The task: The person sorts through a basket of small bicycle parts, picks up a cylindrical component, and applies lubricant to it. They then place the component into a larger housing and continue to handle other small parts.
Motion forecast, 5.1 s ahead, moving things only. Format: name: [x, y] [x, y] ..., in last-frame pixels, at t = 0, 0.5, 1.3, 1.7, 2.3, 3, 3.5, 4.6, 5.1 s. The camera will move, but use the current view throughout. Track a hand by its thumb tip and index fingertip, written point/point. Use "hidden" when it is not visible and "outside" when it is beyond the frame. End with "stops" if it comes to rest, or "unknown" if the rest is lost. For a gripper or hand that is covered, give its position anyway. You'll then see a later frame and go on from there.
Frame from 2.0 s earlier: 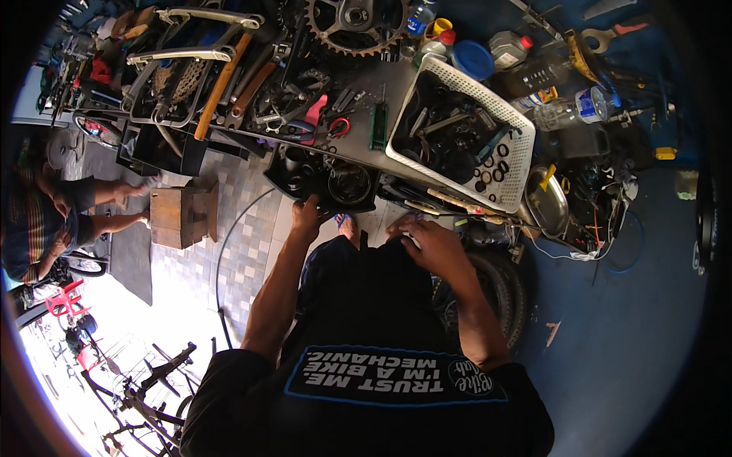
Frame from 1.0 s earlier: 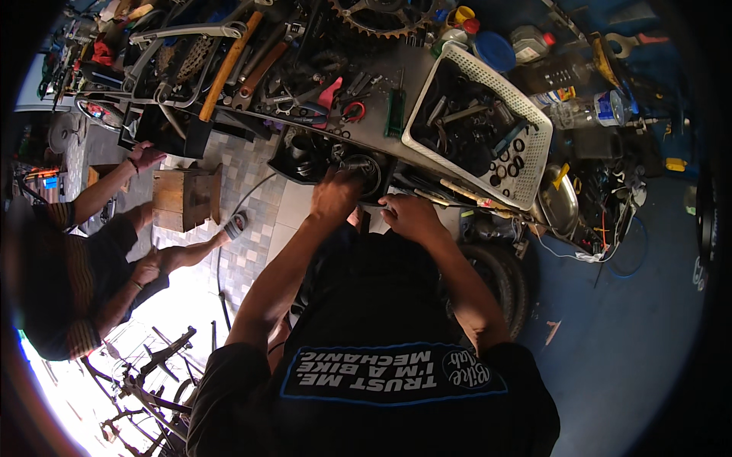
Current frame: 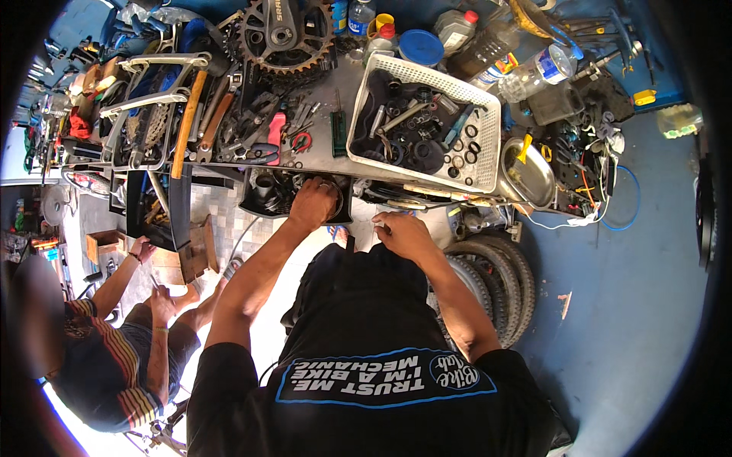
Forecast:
small dark bearing ring: hidden [312, 196] [330, 206] [330, 205] [328, 198] [335, 185] [381, 174] [407, 166] [409, 170]
silver cylindrical bearing housing: hidden hidden hidden hidden hidden [448, 138] [414, 159] [409, 167] [410, 171]
left hand: [330, 204]/[328, 197] [302, 197]/[305, 197] [317, 210]/[319, 204] [317, 210]/[324, 203] [313, 200]/[322, 197] [326, 201]/[327, 188] [379, 198]/[357, 156] [401, 190]/[413, 144] [400, 192]/[421, 146]
right hand: [378, 230]/[375, 222] [365, 225]/[363, 216] [345, 206]/[343, 207] [344, 206]/[340, 208] [424, 138]/[430, 119] [458, 150]/[439, 119] [432, 178]/[403, 138] [420, 184]/[392, 143] [422, 186]/[390, 146]

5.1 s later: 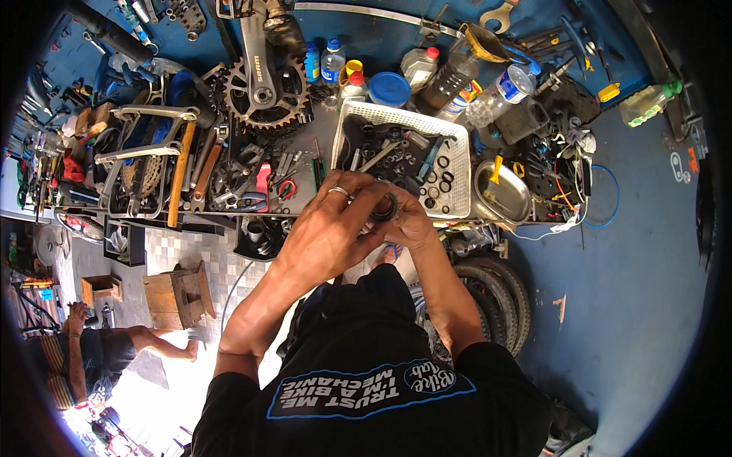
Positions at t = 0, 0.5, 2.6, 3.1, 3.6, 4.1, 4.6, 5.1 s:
small dark bearing ring: [383, 208] [387, 211] [288, 263] hidden hidden hidden hidden hidden
left hand: [378, 228]/[391, 186] [382, 232]/[390, 194] [288, 261]/[290, 261] [310, 256]/[311, 248] [286, 248]/[283, 242] [277, 255]/[275, 249] [288, 254]/[286, 249] [294, 251]/[290, 245]
right hand: [398, 220]/[367, 187] [398, 223]/[366, 191] [384, 210]/[387, 189] [352, 250]/[352, 230] [354, 261]/[354, 246] [319, 248]/[324, 243] [325, 242]/[331, 233] [329, 239]/[335, 233]

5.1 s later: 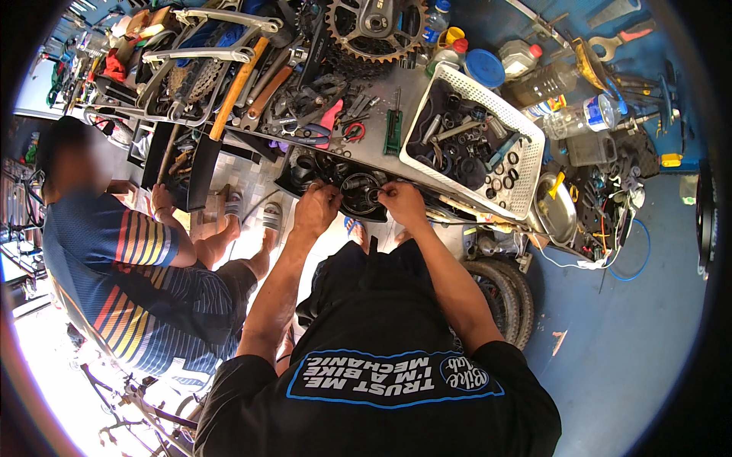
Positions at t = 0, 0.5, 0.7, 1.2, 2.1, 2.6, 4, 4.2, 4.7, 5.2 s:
small dark bearing ring: hidden hidden hidden [346, 194] [366, 189] [363, 193] [373, 177] [373, 181] [360, 186] [361, 183]
small silver bearing ring: hidden hidden hidden [383, 198] [380, 204] [381, 206] [387, 183] [384, 187] [371, 188] [370, 188]
left hand: [338, 198]/[336, 191] [357, 198]/[358, 183] [358, 193]/[357, 187] [349, 196]/[349, 190] [364, 188]/[366, 185] [356, 186]/[360, 187] [366, 178]/[366, 171] [367, 181]/[367, 176] [356, 180]/[357, 176] [355, 193]/[359, 172]
right hand: [378, 196]/[383, 192] [380, 201]/[380, 200] [382, 198]/[380, 197] [379, 196]/[374, 200] [375, 202]/[371, 205] [377, 202]/[370, 207] [381, 185]/[379, 190] [379, 188]/[376, 196] [378, 197]/[372, 190] [377, 195]/[370, 188]

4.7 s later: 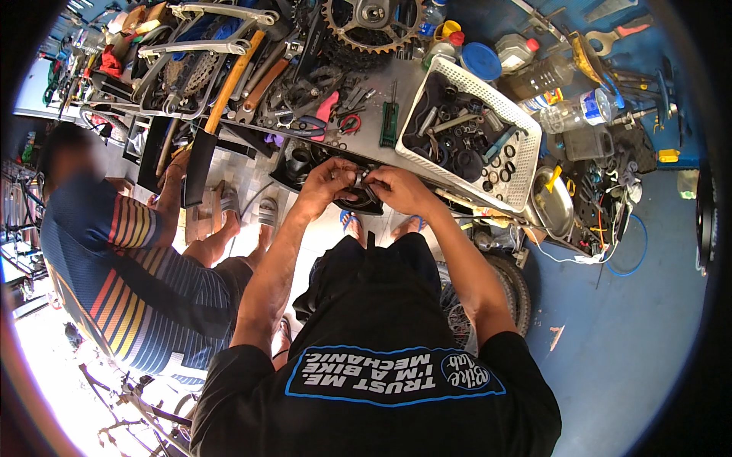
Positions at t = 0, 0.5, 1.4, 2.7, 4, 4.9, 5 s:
small dark bearing ring: [356, 178] [356, 175] [361, 180] [317, 183] stops
left hand: [351, 173]/[353, 169] [351, 185]/[355, 164] [347, 174]/[356, 172] [328, 189]/[321, 168] stops
right hand: [374, 190]/[368, 183] [373, 187]/[366, 181] [373, 185]/[371, 185] [365, 221]/[366, 206] [372, 184]/[366, 189] [370, 185]/[368, 184] [367, 193]/[365, 183]

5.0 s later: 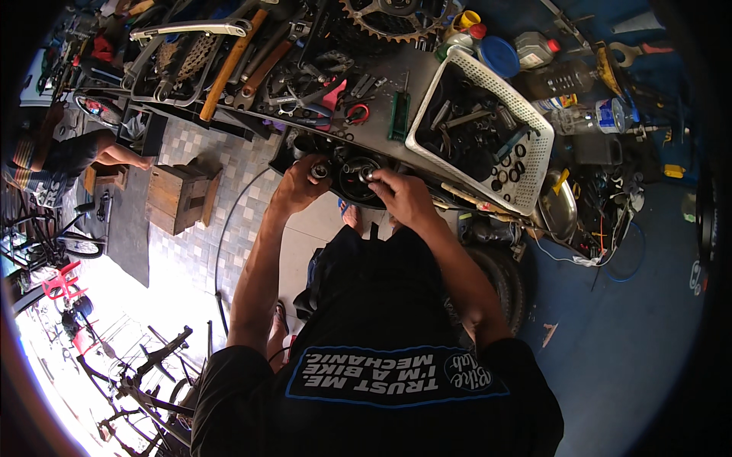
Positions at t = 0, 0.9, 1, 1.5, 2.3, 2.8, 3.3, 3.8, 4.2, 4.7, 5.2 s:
small dark bearing ring: [320, 171] [345, 167] [348, 167] [364, 167] [390, 168] [436, 156] [519, 186] [546, 195] stops
slim metal hand tool: hidden hidden hidden hidden hidden [568, 233] [561, 237] [557, 250] [562, 247] [570, 248] [562, 242]
left hand: [328, 181]/[325, 156] [344, 167]/[342, 165] [350, 170]/[355, 177] [334, 160]/[336, 160] [393, 172]/[390, 163] [435, 166]/[432, 165] [515, 179]/[515, 180] [542, 189]/[541, 192] [543, 189]/[542, 191] stops
right hand: [372, 186]/[371, 176] [373, 191]/[368, 180] [370, 191]/[365, 180] [360, 189]/[362, 175] [575, 198]/[579, 191] [568, 240]/[568, 239] [559, 252]/[564, 247] [556, 267]/[560, 264] [560, 262]/[553, 268] [566, 270]/[565, 265] [558, 248]/[567, 225]

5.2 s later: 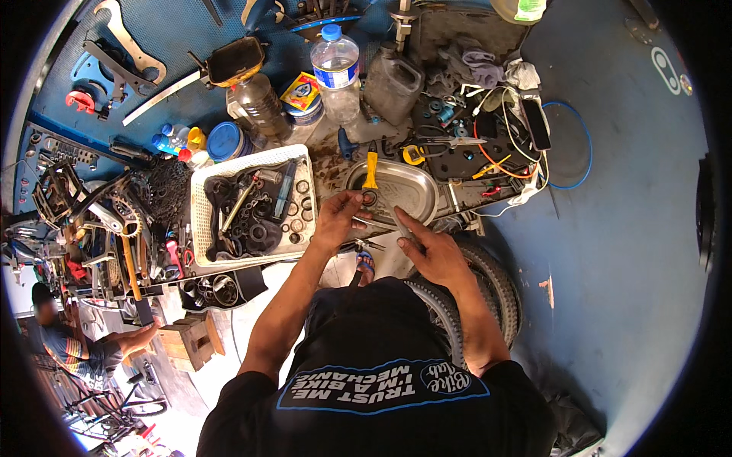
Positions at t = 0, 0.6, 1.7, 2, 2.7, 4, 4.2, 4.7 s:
small dark bearing ring: [369, 199] [369, 201] [372, 200] [372, 200] [370, 200] [313, 265] [278, 296] [208, 316]
slim metal hand tool: [408, 232] [395, 224] [395, 221] [388, 216] [419, 216] [361, 207] [297, 240] [230, 304]
left hand: [359, 196]/[366, 198] [360, 197]/[366, 200] [364, 199]/[368, 202] [363, 197]/[370, 201] [357, 198]/[366, 200] [314, 267]/[317, 268] [280, 305]/[280, 301] [211, 319]/[208, 313]
right hand: [403, 243]/[400, 210] [396, 239]/[391, 210] [398, 236]/[393, 210] [393, 237]/[390, 206] [408, 221]/[412, 188] [367, 235]/[361, 199] [304, 271]/[295, 238] [240, 314]/[229, 298]

